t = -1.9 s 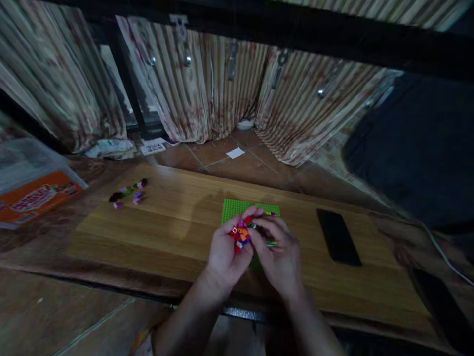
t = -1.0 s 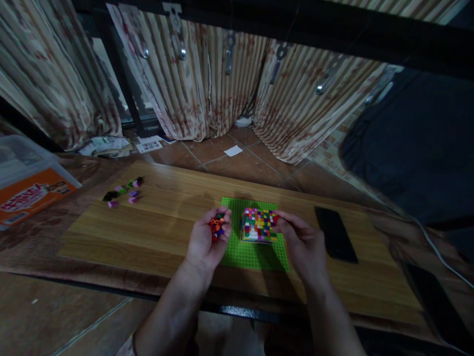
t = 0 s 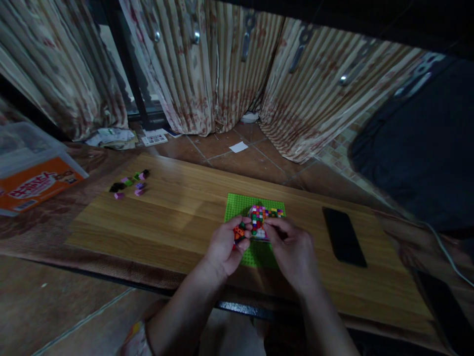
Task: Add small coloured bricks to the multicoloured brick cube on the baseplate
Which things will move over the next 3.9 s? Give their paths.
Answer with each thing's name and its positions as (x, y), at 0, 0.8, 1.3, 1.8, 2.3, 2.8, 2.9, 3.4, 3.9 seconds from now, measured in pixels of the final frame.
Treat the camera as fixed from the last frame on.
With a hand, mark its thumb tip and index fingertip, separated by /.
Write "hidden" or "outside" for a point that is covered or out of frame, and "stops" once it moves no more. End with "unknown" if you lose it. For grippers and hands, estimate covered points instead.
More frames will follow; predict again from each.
handful of small coloured bricks: (239, 233) (239, 232) (235, 223) (240, 228) (241, 227) (241, 226) (235, 227) (245, 238) (241, 237)
small green brick: hidden hidden hidden hidden (250, 225) (259, 221) (263, 218) (257, 221) (252, 220)
left hand: (243, 220)/(248, 221) (244, 220)/(248, 220) (232, 207)/(239, 203) (239, 209)/(250, 202) (239, 207)/(252, 200) (238, 208)/(250, 203) (235, 211)/(242, 209) (260, 220)/(257, 229) (257, 218)/(250, 226)
right hand: (267, 224)/(261, 224) (262, 224)/(253, 227) (268, 223)/(263, 220) (255, 229)/(246, 218) (254, 230)/(248, 224) (262, 226)/(258, 222) (268, 224)/(264, 219) (263, 225)/(255, 216) (283, 218)/(281, 213)

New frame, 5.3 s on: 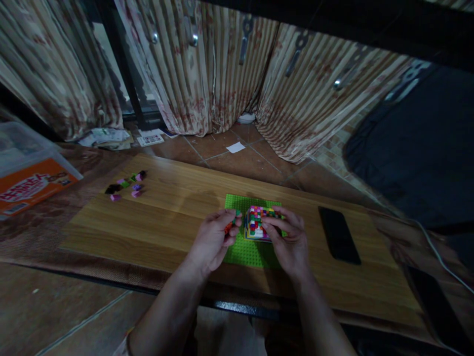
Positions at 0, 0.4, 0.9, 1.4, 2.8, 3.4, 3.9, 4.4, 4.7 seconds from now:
handful of small coloured bricks: (229, 228) (228, 228) (234, 231) (239, 235) (231, 233) (231, 232) (237, 232) (236, 232) (229, 225)
small green brick: (238, 214) (239, 214) (244, 217) (251, 221) hidden hidden hidden hidden (234, 215)
left hand: (241, 214)/(238, 216) (240, 215)/(238, 216) (244, 218)/(242, 220) (250, 222)/(246, 225) (245, 219)/(247, 221) (245, 217)/(246, 221) (249, 219)/(250, 222) (246, 220)/(249, 222) (234, 211)/(241, 211)
right hand: (265, 224)/(261, 222) (263, 224)/(264, 217) (262, 222)/(263, 217) (264, 218)/(262, 214) (262, 230)/(260, 226) (264, 228)/(260, 229) (261, 228)/(254, 226) (259, 227)/(255, 227) (283, 222)/(280, 219)

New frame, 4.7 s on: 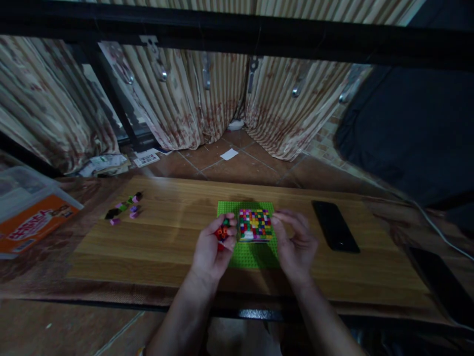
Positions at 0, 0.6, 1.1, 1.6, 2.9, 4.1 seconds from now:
handful of small coloured bricks: (222, 232) (236, 228) (242, 233) (222, 225) (220, 228) (227, 230)
small green brick: (226, 222) (244, 211) (253, 212) (230, 209) (228, 214) hidden
small orange brick: hidden hidden (252, 224) (278, 215) hidden hidden
left hand: (227, 219)/(232, 218) (228, 214)/(238, 206) (237, 217)/(246, 206) (217, 212)/(225, 206) (217, 215)/(224, 211) (225, 217)/(230, 213)
right hand: (273, 222)/(270, 219) (259, 229)/(255, 220) (257, 224)/(252, 218) (278, 215)/(276, 211) (254, 227)/(252, 222) (255, 222)/(255, 216)

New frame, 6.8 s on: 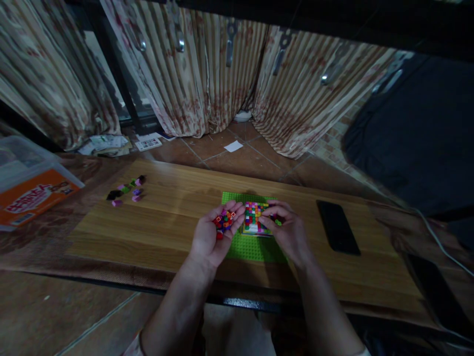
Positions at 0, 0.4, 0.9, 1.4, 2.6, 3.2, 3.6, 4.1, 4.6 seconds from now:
handful of small coloured bricks: (224, 222) (229, 221) (239, 226) (231, 222) (223, 220) (223, 220) (223, 220) (223, 220) (228, 221)
small orange brick: hidden hidden (251, 216) (274, 209) hidden hidden hidden hidden hidden
left hand: (226, 210)/(233, 204) (230, 207)/(239, 200) (238, 208)/(252, 202) (232, 207)/(244, 201) (225, 205)/(234, 199) (225, 206)/(233, 200) (225, 205)/(233, 200) (225, 206)/(233, 200) (229, 206)/(238, 200)
right hand: (260, 216)/(261, 216) (282, 206)/(279, 204) (255, 219)/(248, 213) (273, 215)/(273, 213) (264, 222)/(261, 227) (264, 221)/(257, 222) (270, 218)/(269, 215) (264, 215)/(268, 207) (262, 215)/(266, 208)

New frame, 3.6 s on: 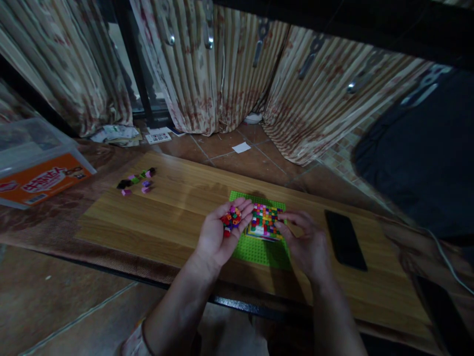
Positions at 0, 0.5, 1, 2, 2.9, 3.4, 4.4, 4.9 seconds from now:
handful of small coloured bricks: (231, 220) (232, 220) (236, 221) (240, 221) (233, 219) (233, 220) (238, 223) (254, 229)
small orange brick: hidden hidden hidden (294, 214) (273, 222) hidden hidden hidden
left hand: (234, 205)/(243, 201) (234, 206)/(243, 201) (239, 206)/(248, 201) (240, 205)/(253, 201) (233, 202)/(245, 199) (234, 204)/(245, 199) (241, 208)/(251, 202) (252, 209)/(263, 207)
right hand: (278, 223)/(277, 219) (272, 219)/(276, 211) (270, 219)/(274, 212) (292, 220)/(292, 216) (276, 226)/(271, 222) (284, 221)/(280, 217) (274, 221)/(276, 214) (272, 221)/(263, 212)

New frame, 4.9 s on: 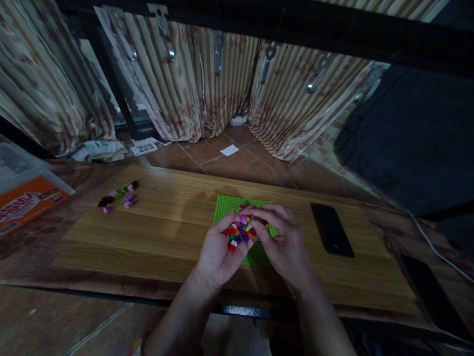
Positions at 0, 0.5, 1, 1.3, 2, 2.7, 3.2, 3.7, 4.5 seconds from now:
handful of small coloured bricks: (239, 232) (243, 237) (220, 227) (220, 228) (221, 229) (222, 230) (223, 230) (231, 227) (234, 231)
small pink brick: (244, 219) (243, 221) (269, 220) (267, 220) hidden hidden hidden hidden hidden
left hand: (236, 212)/(245, 210) (242, 215)/(248, 214) (220, 213)/(225, 207) (221, 215)/(227, 208) (222, 216)/(228, 210) (223, 216)/(230, 211) (224, 216)/(230, 211) (227, 209)/(242, 202) (233, 211)/(247, 203)
right hand: (255, 222)/(246, 214) (256, 221)/(250, 219) (272, 223)/(266, 221) (269, 223)/(266, 219) (265, 225)/(260, 219) (262, 220)/(266, 219) (261, 221)/(264, 220) (263, 225)/(257, 220) (250, 232)/(242, 230)

